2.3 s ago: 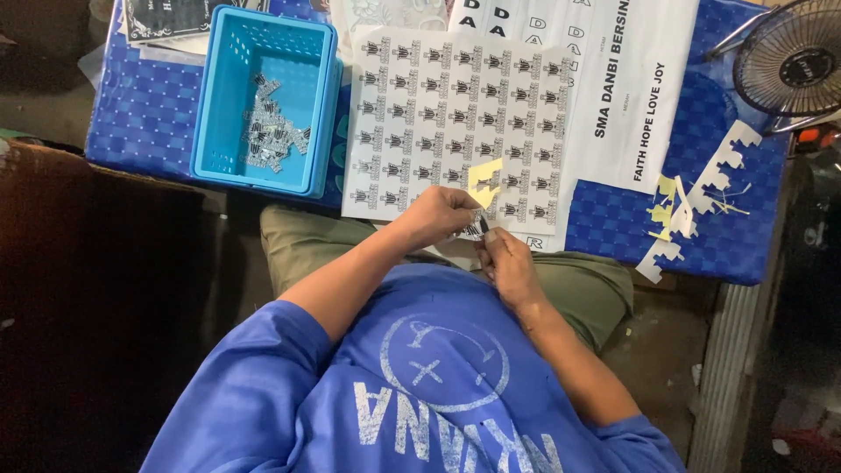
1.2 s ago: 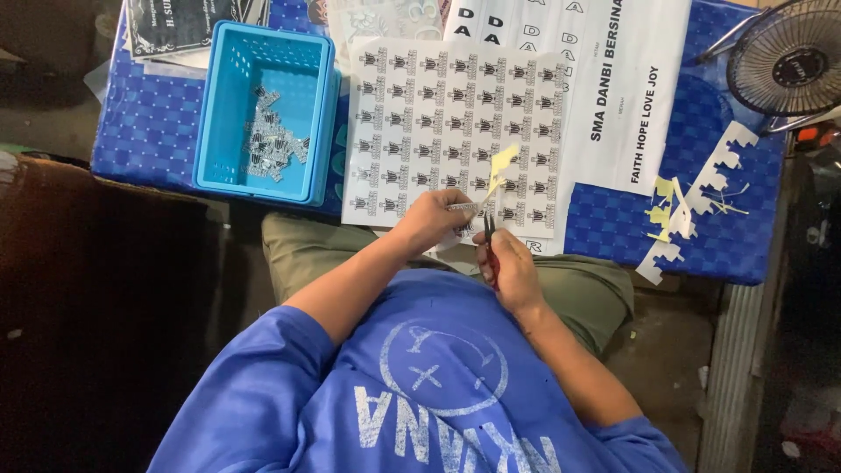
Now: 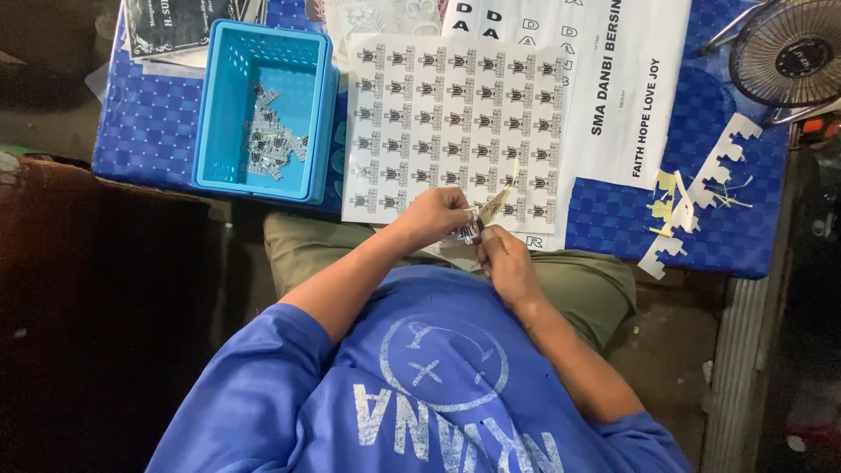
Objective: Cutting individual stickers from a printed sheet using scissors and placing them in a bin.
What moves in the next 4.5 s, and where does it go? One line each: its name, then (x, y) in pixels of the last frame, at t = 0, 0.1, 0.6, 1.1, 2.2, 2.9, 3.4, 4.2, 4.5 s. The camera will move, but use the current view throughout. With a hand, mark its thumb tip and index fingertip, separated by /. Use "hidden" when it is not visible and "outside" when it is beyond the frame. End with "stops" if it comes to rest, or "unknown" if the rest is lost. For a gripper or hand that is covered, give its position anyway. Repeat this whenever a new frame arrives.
yellow backing paper piece: (498, 200) (499, 204) (499, 212) (501, 213) (492, 170) (494, 176) (493, 178) stops
left hand: (464, 219)/(464, 221) (464, 220)/(465, 222) (463, 222)/(466, 225) (463, 223)/(465, 226) (477, 226)/(478, 226) (476, 222)/(475, 225) (474, 221)/(472, 225) (479, 219)/(475, 224) (481, 214)/(477, 221)
right hand: (486, 230)/(479, 256) (486, 231)/(479, 256) (486, 234)/(476, 254) (485, 237)/(477, 256) (497, 231)/(482, 250) (493, 233)/(482, 252) (493, 231)/(482, 250) (491, 224)/(480, 245) (491, 221)/(479, 239)

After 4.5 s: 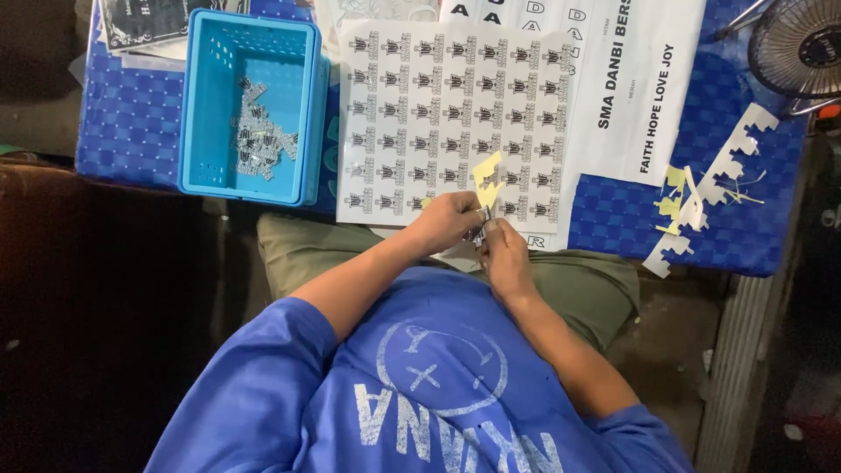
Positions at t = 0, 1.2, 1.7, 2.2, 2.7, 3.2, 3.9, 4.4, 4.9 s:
red-handled thread snips: (488, 226) (477, 228) (497, 224) (519, 220) (502, 239) (489, 243) (524, 231) (524, 232) (542, 237)
small printed sticker strip: (477, 233) (426, 202) (422, 208) (471, 223) (479, 212) (451, 214) (457, 212) stops
yellow backing paper piece: (488, 176) (454, 206) (502, 153) (497, 166) stops
white and yellow paper scrap: hidden (427, 228) (448, 191) stops
left hand: (481, 217)/(477, 223) (425, 167)/(428, 170) (416, 198)/(416, 191) (471, 212)/(478, 200) (473, 214)/(473, 217) (450, 217)/(449, 210) (458, 217)/(458, 212) (462, 218)/(456, 217) (458, 211)/(457, 214)
right hand: (491, 225)/(479, 243) (467, 230)/(464, 227) (506, 185)/(508, 167) (499, 219)/(489, 218) (484, 228)/(480, 231) (488, 239)/(477, 243) (512, 234)/(507, 232) (517, 231)/(515, 221) (552, 224)/(535, 221)

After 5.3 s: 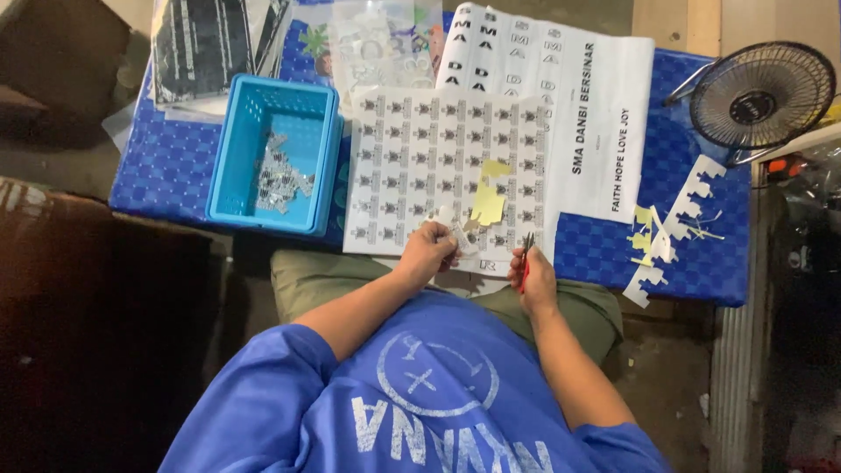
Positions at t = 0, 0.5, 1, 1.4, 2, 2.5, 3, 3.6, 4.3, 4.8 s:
red-handled thread snips: (526, 261) (531, 258) (525, 263) (489, 235) (486, 242) (480, 255) (470, 252) stops
left hand: (455, 241)/(454, 239) (454, 244)/(453, 239) (455, 243)/(451, 241) (458, 227)/(457, 225) (466, 247)/(464, 243) (465, 234)/(459, 239) (460, 225)/(458, 229) stops
right hand: (533, 248)/(514, 253) (544, 247)/(525, 248) (533, 247)/(516, 250) (493, 233)/(478, 237) (466, 247)/(471, 248) (481, 242)/(466, 254) (473, 249)/(458, 256) (473, 251)/(461, 260) stops

